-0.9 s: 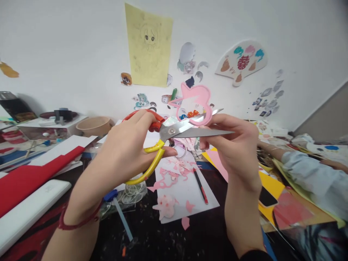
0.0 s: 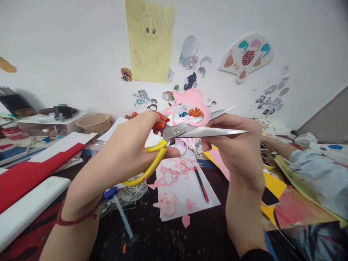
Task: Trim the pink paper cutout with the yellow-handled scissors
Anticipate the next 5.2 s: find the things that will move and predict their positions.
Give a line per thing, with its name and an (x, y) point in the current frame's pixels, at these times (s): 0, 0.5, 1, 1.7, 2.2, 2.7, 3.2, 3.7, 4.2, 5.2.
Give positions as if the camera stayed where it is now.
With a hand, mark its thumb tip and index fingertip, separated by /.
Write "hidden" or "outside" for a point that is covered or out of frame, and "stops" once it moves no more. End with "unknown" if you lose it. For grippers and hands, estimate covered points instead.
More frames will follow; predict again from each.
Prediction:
yellow and red handled scissors: (173, 131) (174, 131) (175, 128) (174, 127) (173, 126) (175, 128) (176, 128) (176, 126) (163, 129) (144, 101)
pink paper cutout: (189, 107) (188, 112) (188, 103) (188, 100) (184, 107) (186, 110) (185, 106) (193, 96) (219, 80) (181, 116)
left hand: (179, 152)/(163, 132) (181, 151)/(160, 134) (180, 147)/(163, 129) (182, 145)/(160, 129) (181, 142)/(161, 128) (183, 145)/(163, 128) (184, 146)/(163, 131) (183, 142)/(165, 125) (168, 145)/(155, 130) (171, 123)/(156, 119)
right hand: (197, 134)/(203, 130) (199, 131)/(203, 129) (199, 134)/(201, 127) (203, 128)/(207, 122) (198, 129)/(201, 125) (199, 129)/(203, 123) (202, 127)/(206, 124) (206, 118)/(209, 119) (228, 104)/(227, 105) (200, 118)/(193, 122)

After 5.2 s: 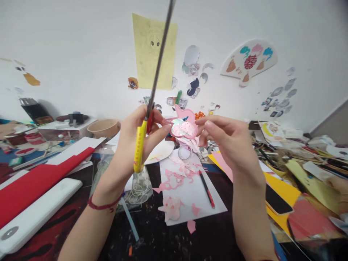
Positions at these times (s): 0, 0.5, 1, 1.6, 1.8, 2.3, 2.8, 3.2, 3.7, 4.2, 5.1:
yellow and red handled scissors: (150, 109) (151, 107) (156, 106) (149, 108) (161, 111) (176, 122) (179, 125) (181, 129) (175, 122) (172, 119) (191, 136)
pink paper cutout: (184, 122) (183, 129) (187, 131) (182, 115) (186, 120) (191, 130) (191, 137) (188, 141) (182, 140) (183, 138) (218, 109)
left hand: (175, 129)/(161, 124) (172, 128)/(160, 125) (175, 116)/(165, 123) (175, 122)/(160, 122) (179, 125)/(166, 125) (179, 137)/(174, 134) (178, 139)/(173, 135) (177, 143)/(172, 139) (179, 137)/(168, 134) (183, 135)/(169, 128) (198, 148)/(183, 143)
right hand: (202, 123)/(196, 127) (189, 135)/(187, 124) (196, 124)/(201, 119) (193, 120)/(199, 110) (185, 126)/(183, 115) (195, 128)/(196, 132) (192, 131)/(193, 134) (192, 130)/(191, 133) (192, 138)/(190, 137) (186, 133)/(185, 130) (233, 110)/(233, 116)

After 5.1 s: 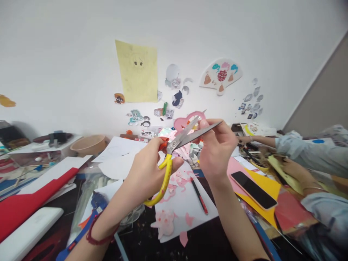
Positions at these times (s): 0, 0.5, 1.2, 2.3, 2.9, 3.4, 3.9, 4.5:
pink paper cutout: (190, 122) (184, 126) (180, 129) stops
left hand: (179, 157)/(167, 153) (172, 153)/(163, 148) (177, 154)/(161, 154) (181, 154)/(162, 156) (176, 154)/(160, 155) (177, 154)/(161, 155) (174, 155)/(161, 155) (177, 157)/(163, 146)
right hand: (201, 122)/(202, 126) (192, 130)/(195, 136) (193, 132)/(198, 139) (195, 131)/(199, 138) (195, 132)/(199, 137) (195, 132)/(198, 137) (195, 132)/(199, 137) (193, 134)/(196, 140)

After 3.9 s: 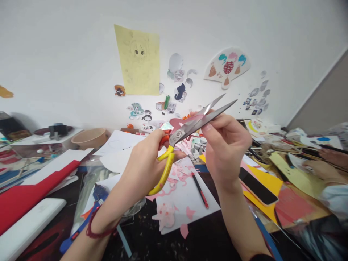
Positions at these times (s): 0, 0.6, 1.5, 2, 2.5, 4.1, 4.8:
yellow and red handled scissors: (177, 136) (176, 136) (175, 134) (176, 134) (173, 135) (125, 125) (137, 120)
pink paper cutout: (186, 122) (185, 124) (182, 123) (183, 123) (192, 118) (186, 121) (170, 135)
left hand: (178, 149)/(164, 149) (181, 152)/(166, 140) (181, 149)/(167, 142) (172, 152)/(168, 139) (174, 154)/(162, 143) (142, 141)/(136, 147) (166, 134)/(152, 136)
right hand: (203, 125)/(208, 131) (200, 128)/(204, 134) (196, 129)/(199, 130) (198, 128)/(200, 131) (205, 124)/(208, 122) (194, 121)/(196, 122) (184, 130)/(182, 128)

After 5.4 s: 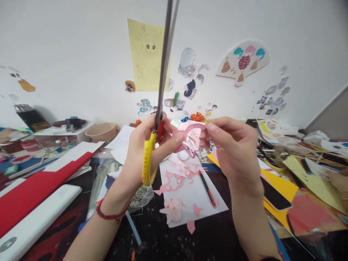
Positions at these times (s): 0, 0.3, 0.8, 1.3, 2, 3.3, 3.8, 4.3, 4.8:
yellow and red handled scissors: (159, 116) (157, 114) (162, 116) (159, 112) (161, 116) (147, 109) (172, 133) (178, 132) (180, 132)
pink paper cutout: (190, 136) (191, 136) (189, 140) (177, 143) (175, 144) (189, 113) (203, 94) (195, 107) (190, 109)
left hand: (186, 136)/(171, 135) (188, 137)/(172, 136) (188, 137)/(172, 137) (179, 134)/(165, 132) (178, 136)/(166, 133) (167, 129)/(148, 117) (175, 144)/(161, 132) (187, 143)/(164, 136) (191, 143)/(169, 138)
right hand: (205, 126)/(205, 130) (208, 126)/(208, 132) (203, 131)/(204, 132) (192, 141)/(193, 147) (190, 147)/(191, 149) (204, 123)/(206, 124) (216, 112)/(216, 111) (204, 122)/(205, 119) (204, 122)/(204, 120)

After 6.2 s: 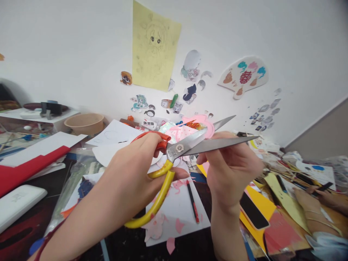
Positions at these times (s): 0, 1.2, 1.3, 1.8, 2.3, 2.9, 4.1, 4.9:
yellow and red handled scissors: (178, 149) (180, 150) (180, 150) (182, 151) (180, 151) (177, 151) (137, 119) (124, 123)
pink paper cutout: (195, 127) (199, 119) (199, 118) (199, 115) (189, 124) (189, 121) (182, 132) (165, 129)
left hand: (180, 164)/(162, 156) (181, 165)/(164, 160) (183, 166)/(165, 160) (185, 167)/(165, 163) (181, 166)/(162, 163) (171, 176)/(162, 161) (168, 134)/(160, 147) (158, 137)/(143, 139)
right hand: (203, 143)/(207, 147) (205, 143)/(209, 144) (206, 143)/(210, 145) (209, 143)/(211, 149) (205, 143)/(207, 148) (206, 143)/(208, 142) (196, 139)/(197, 140) (183, 141)/(180, 139)

